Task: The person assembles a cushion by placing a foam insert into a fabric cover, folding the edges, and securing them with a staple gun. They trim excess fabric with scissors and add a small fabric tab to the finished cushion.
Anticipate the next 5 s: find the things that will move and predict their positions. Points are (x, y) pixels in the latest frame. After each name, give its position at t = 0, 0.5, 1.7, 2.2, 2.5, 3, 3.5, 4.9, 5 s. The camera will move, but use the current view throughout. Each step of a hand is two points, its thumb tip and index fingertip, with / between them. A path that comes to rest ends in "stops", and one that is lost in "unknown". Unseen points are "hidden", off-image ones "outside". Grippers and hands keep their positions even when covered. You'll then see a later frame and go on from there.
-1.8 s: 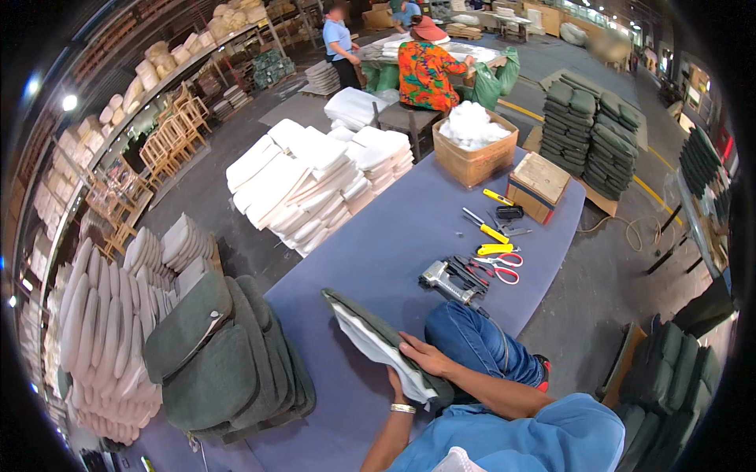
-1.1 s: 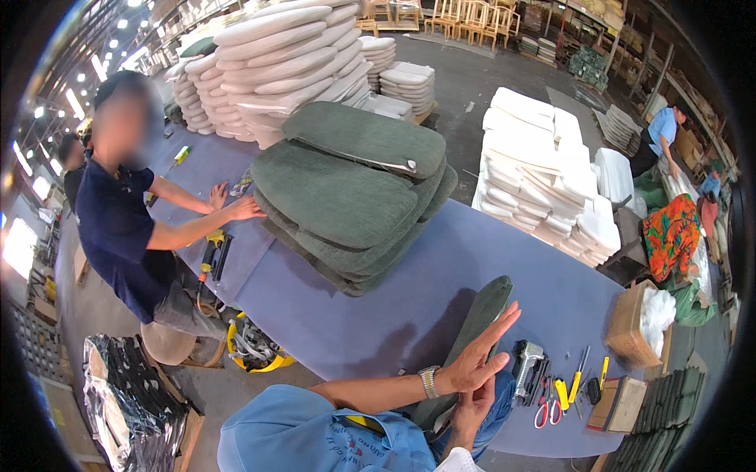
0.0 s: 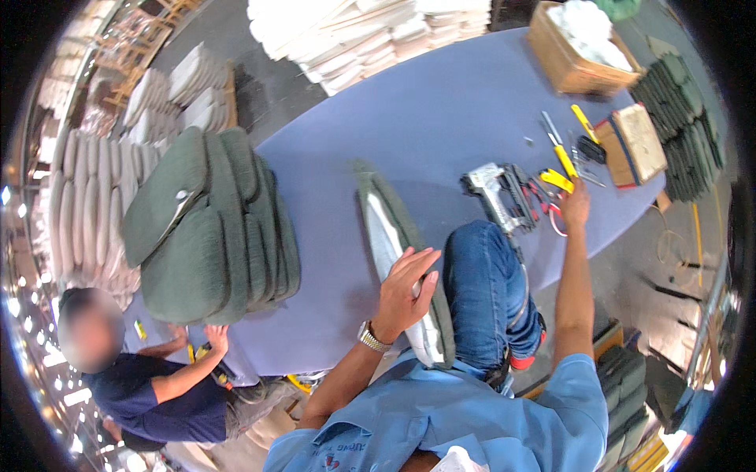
yellow and black utility knife: (556, 181) (549, 181) (441, 209) (447, 184) (437, 176) (407, 189) (400, 189) (417, 209) (416, 209)
left hand: (434, 274)/(437, 253) (395, 184)/(379, 166) (377, 166)/(364, 172) (368, 171)/(368, 185) (365, 173)/(367, 186) (364, 174)/(369, 187) (365, 173)/(370, 185) (371, 169)/(374, 183) (373, 168)/(375, 183)
right hand: (563, 192)/(570, 179) (558, 186)/(564, 174) (468, 184)/(432, 189) (460, 165)/(433, 156) (427, 161)/(422, 149) (388, 182)/(389, 166) (385, 181)/(382, 166) (401, 195)/(396, 183) (402, 196)/(397, 184)

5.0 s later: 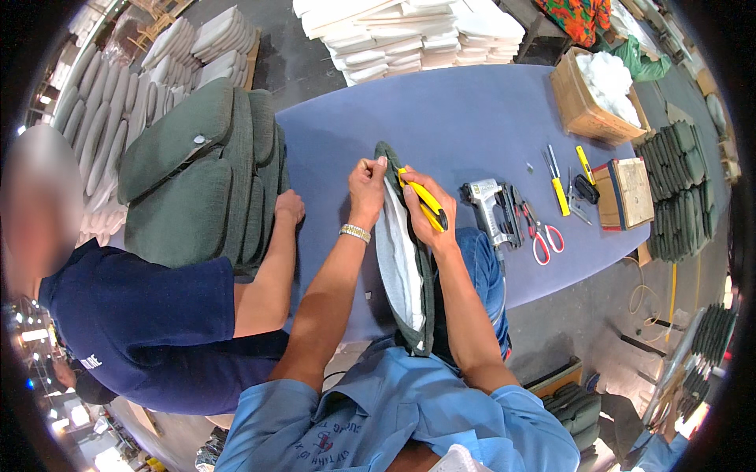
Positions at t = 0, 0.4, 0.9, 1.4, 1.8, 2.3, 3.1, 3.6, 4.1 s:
yellow and black utility knife: (423, 199) (424, 199) (431, 213) (438, 246) (445, 244) (450, 254) (458, 306) (460, 304) (463, 311)
small green and gray fabric strip: hidden hidden hidden hidden hidden hidden (424, 175) (425, 252) (431, 231)
left hand: (384, 158)/(382, 172) (386, 156)/(384, 170) (390, 154)/(387, 168) (386, 156)/(384, 170) (407, 167)/(401, 182) (400, 146)/(393, 161) (426, 139)/(417, 154) (435, 237)/(400, 243) (435, 234)/(420, 247)
right hand: (409, 187)/(407, 175) (411, 187)/(410, 176) (418, 199)/(417, 188) (424, 231)/(424, 219) (429, 231)/(428, 217) (430, 239)/(429, 226) (440, 294)/(441, 281) (442, 290)/(443, 279) (443, 297)/(444, 283)

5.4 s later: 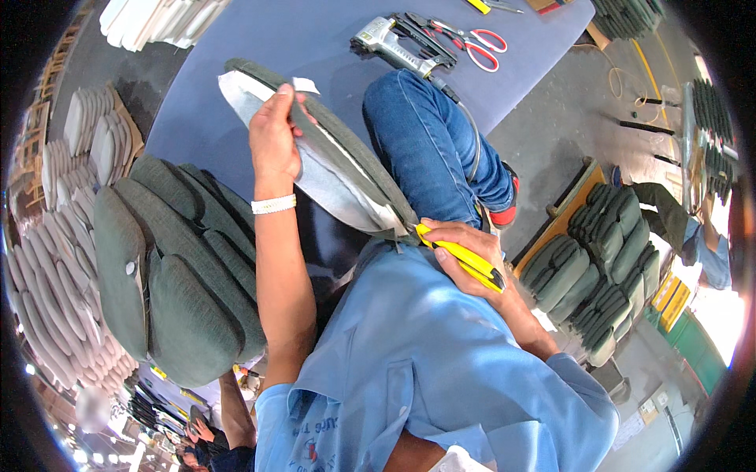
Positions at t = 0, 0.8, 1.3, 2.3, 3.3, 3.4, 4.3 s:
green fabric cushion with white lining: (326, 156) (327, 148) (337, 132) (329, 157) stops
yellow and black utility knife: (461, 257) (448, 47) stops
small green and gray fabric strip: (310, 106) (319, 104) (373, 109) (399, 128) (349, 91) (349, 88) (353, 132)
left hand: (285, 86)/(301, 97) (323, 101)/(328, 113) (379, 121)/(376, 97) (324, 113)/(325, 83) (357, 141)/(341, 94) (355, 138)/(335, 97) (330, 135)/(317, 118)
right hand: (436, 251)/(428, 237) (450, 52)/(467, 26) (377, 94)/(362, 99) (435, 134)/(400, 112) (366, 114)/(359, 112) (366, 110)/(362, 108) (353, 135)/(361, 133)

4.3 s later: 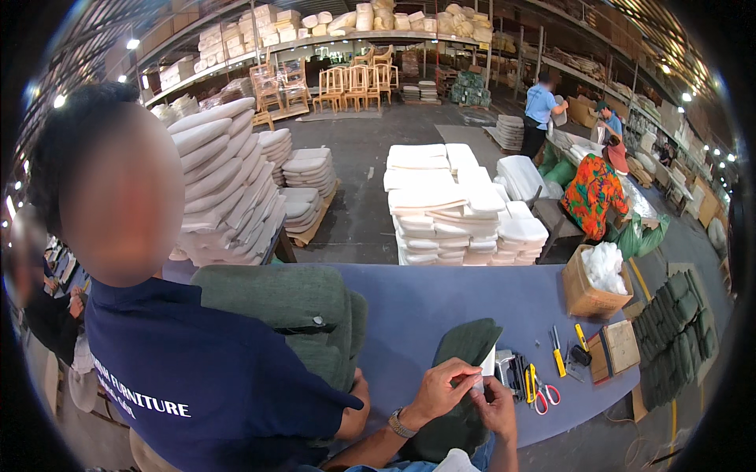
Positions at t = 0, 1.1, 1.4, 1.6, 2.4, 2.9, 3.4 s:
left hand: (476, 378)/(478, 368) (488, 381)/(490, 372) (487, 383)/(491, 374) (487, 384)/(491, 374) (490, 401)/(494, 393) (463, 401)/(464, 400) (476, 406)/(477, 409)
right hand: (473, 389)/(473, 391) (479, 389)/(476, 387) (477, 388)/(472, 387) (476, 389)/(470, 390) (481, 390)/(481, 380) (477, 389)/(466, 370) (491, 392)/(484, 370)

